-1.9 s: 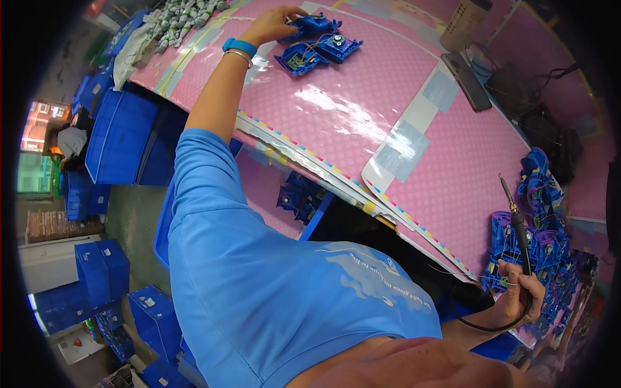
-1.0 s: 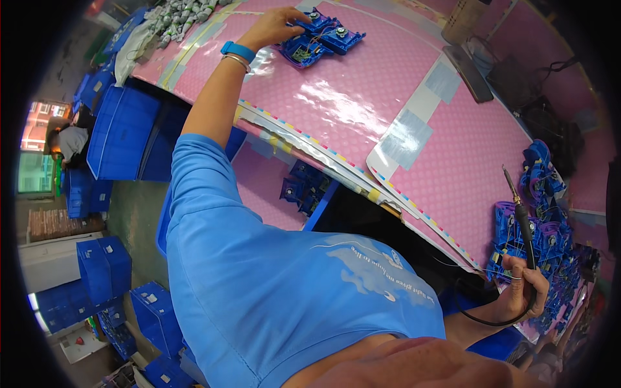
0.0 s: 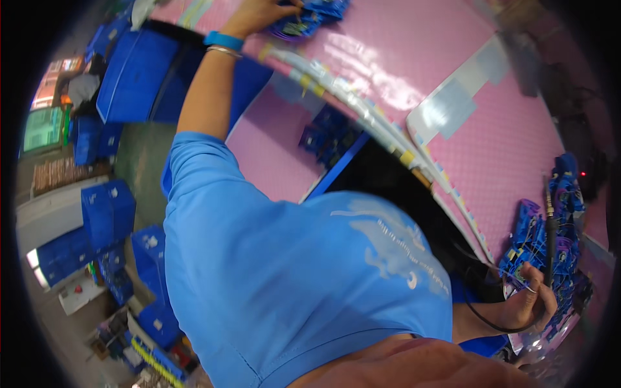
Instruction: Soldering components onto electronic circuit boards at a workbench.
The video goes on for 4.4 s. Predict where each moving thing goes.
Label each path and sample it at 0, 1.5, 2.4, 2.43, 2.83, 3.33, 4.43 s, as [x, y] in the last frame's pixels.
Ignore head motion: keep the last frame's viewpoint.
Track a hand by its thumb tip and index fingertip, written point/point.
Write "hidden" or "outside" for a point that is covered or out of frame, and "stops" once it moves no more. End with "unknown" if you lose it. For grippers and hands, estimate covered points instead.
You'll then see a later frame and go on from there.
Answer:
black soldering iron: [551, 231] [546, 173] [545, 217] [544, 218] [549, 228] [547, 230] [552, 278]
bunch of blue toy casings: [309, 15] outside outside outside [245, 135] [275, 188] hidden
blue toy casing with circuit board: hidden hidden [551, 241] [551, 241] hidden hidden [526, 253]
thin solder wire: [506, 273] [533, 226] [523, 260] [522, 263] [507, 262] [493, 261] hidden
left hand: [291, 10]/[289, 5] outside outside outside [240, 153]/[239, 142] [280, 197]/[274, 197] [493, 239]/[513, 241]
right hand: [537, 282]/[543, 286] [542, 216]/[552, 220] [526, 248]/[534, 251] [525, 252]/[533, 254] [536, 276]/[542, 279] [541, 277]/[542, 280] [528, 278]/[533, 285]

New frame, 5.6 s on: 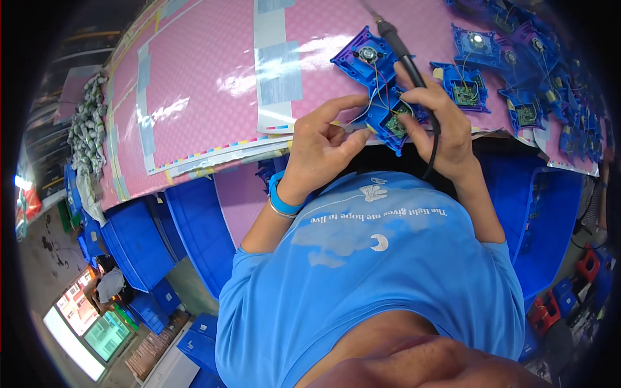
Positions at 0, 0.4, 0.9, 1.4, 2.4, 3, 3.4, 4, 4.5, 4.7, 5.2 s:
black soldering iron: [397, 46] [427, 42] [463, 51] [434, 109] [409, 110] [414, 106] [401, 101] stops
thin solder wire: hidden hidden hidden [348, 84] [350, 78] [340, 77] [338, 79] [342, 75] [342, 74] [343, 74] [309, 75]
left hand: [356, 131]/[359, 102] [370, 76]/[373, 64] [334, 116]/[337, 106] [344, 92]/[342, 86] [343, 86]/[343, 78] [338, 86]/[335, 79] [333, 89]/[331, 83] [337, 85]/[334, 79] [335, 83]/[334, 77] [337, 84]/[335, 78] [313, 78]/[307, 72]
right hand: [402, 119]/[409, 95] [424, 101]/[438, 87] [490, 128]/[482, 97] [467, 168]/[463, 142] [430, 162]/[431, 142] [446, 156]/[446, 134] [432, 145]/[431, 127] [429, 140]/[423, 122] [426, 143]/[422, 127] [427, 144]/[422, 126] [434, 143]/[426, 126]

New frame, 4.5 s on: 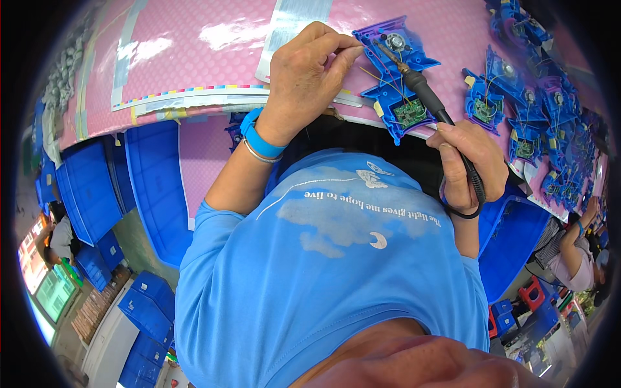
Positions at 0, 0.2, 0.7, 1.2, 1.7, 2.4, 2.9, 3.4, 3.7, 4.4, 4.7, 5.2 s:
black soldering iron: [422, 91] [422, 92] [426, 94] [489, 96] [428, 94] [424, 92] [431, 93] [440, 98] [430, 93] [428, 93] [428, 93] [437, 95]
thin solder wire: [367, 46] [368, 45] [336, 33] hidden hidden hidden hidden hidden hidden hidden hidden hidden
left hand: [356, 51]/[357, 45] [358, 53]/[358, 46] [338, 38]/[335, 29] [358, 64]/[367, 56] [359, 62]/[370, 53] [358, 60]/[371, 52] [357, 60]/[370, 52] [347, 61]/[367, 54] [355, 65]/[368, 56] stops
right hand: [438, 142]/[443, 126] [439, 143]/[443, 124] [448, 145]/[447, 126] [489, 165]/[500, 137] [446, 134]/[450, 115] [443, 128]/[445, 109] [451, 133]/[454, 114] [451, 140]/[459, 124] [445, 133]/[451, 116] [447, 132]/[450, 113] [447, 132]/[450, 113] [447, 136]/[455, 122]

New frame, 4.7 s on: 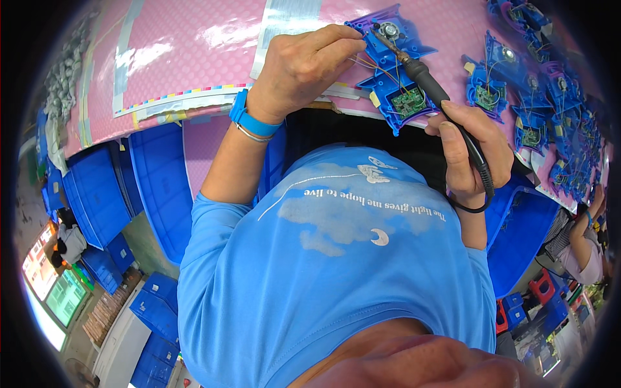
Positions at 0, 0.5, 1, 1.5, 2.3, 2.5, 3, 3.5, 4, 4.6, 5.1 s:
black soldering iron: [426, 81] [435, 83] [449, 91] [442, 87] [457, 89] [456, 88] [469, 93] [538, 116] [547, 118] [510, 91] [469, 67]
blue toy casing with circuit board: [398, 69] [398, 69] [398, 69] [398, 69] [398, 69] [398, 69] [396, 69] [360, 49] [200, 13] stops
blue toy casing with circuit board: [496, 74] [496, 74] [496, 74] [496, 74] [496, 74] [496, 74] [496, 74] [496, 74] [496, 74] [452, 69] [399, 57]
left hand: [351, 54]/[365, 45] [348, 54]/[364, 45] [354, 72]/[373, 64] [373, 63]/[378, 50] [373, 63]/[376, 50] [374, 61]/[378, 48] [359, 78]/[371, 64] [327, 56]/[354, 48] [387, 79]/[439, 83] [411, 78]/[436, 70] [363, 51]/[363, 31]
right hand: [448, 121]/[450, 101] [447, 125]/[456, 110] [470, 136]/[474, 112] [464, 127]/[465, 108] [471, 135]/[479, 115] [471, 135]/[479, 115] [481, 137]/[489, 118] [536, 160]/[544, 142] [529, 142]/[535, 131] [473, 126]/[494, 112] [441, 105]/[456, 91]

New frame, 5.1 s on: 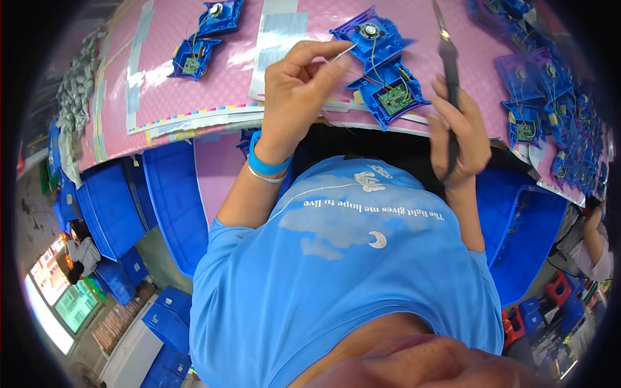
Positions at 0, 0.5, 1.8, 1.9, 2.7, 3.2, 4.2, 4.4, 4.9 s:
black soldering iron: [450, 68] [429, 93] [409, 79] stops
thin solder wire: [342, 53] [351, 33] hidden hidden hidden hidden hidden hidden hidden
left hand: [348, 66]/[348, 47] [344, 51]/[345, 33] [330, 42]/[324, 20] unknown
right hand: [428, 110]/[438, 94] [444, 135]/[440, 115] [433, 122]/[429, 101] [432, 121]/[427, 99] [429, 115]/[423, 94] [427, 114]/[423, 93] [427, 115]/[426, 95] stops

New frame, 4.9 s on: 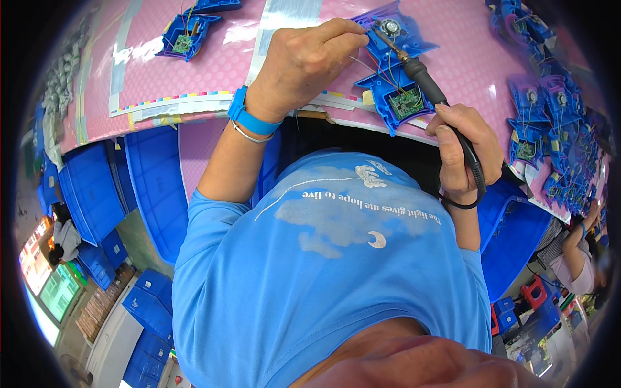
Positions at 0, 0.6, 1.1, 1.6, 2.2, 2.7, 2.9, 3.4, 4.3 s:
black soldering iron: [424, 81] [423, 78] [431, 80] [443, 87] [439, 89] [437, 85] [441, 88] [457, 90] [506, 117]
blue toy casing with circuit board: [397, 68] [397, 68] [397, 68] [397, 68] [397, 68] [397, 68] [397, 68] [397, 68] [396, 53]
left hand: [354, 51]/[362, 42] [355, 51]/[362, 41] [356, 51]/[363, 41] [353, 68]/[360, 58] [369, 59]/[380, 46] [373, 58]/[380, 46] [373, 58]/[380, 45] [371, 57]/[378, 45] [353, 41]/[376, 36]
right hand: [437, 126]/[442, 110] [436, 123]/[442, 106] [444, 128]/[449, 108] [459, 137]/[461, 111] [458, 137]/[460, 113] [456, 132]/[456, 110] [459, 138]/[459, 112] [469, 143]/[476, 118] [512, 167]/[519, 147]

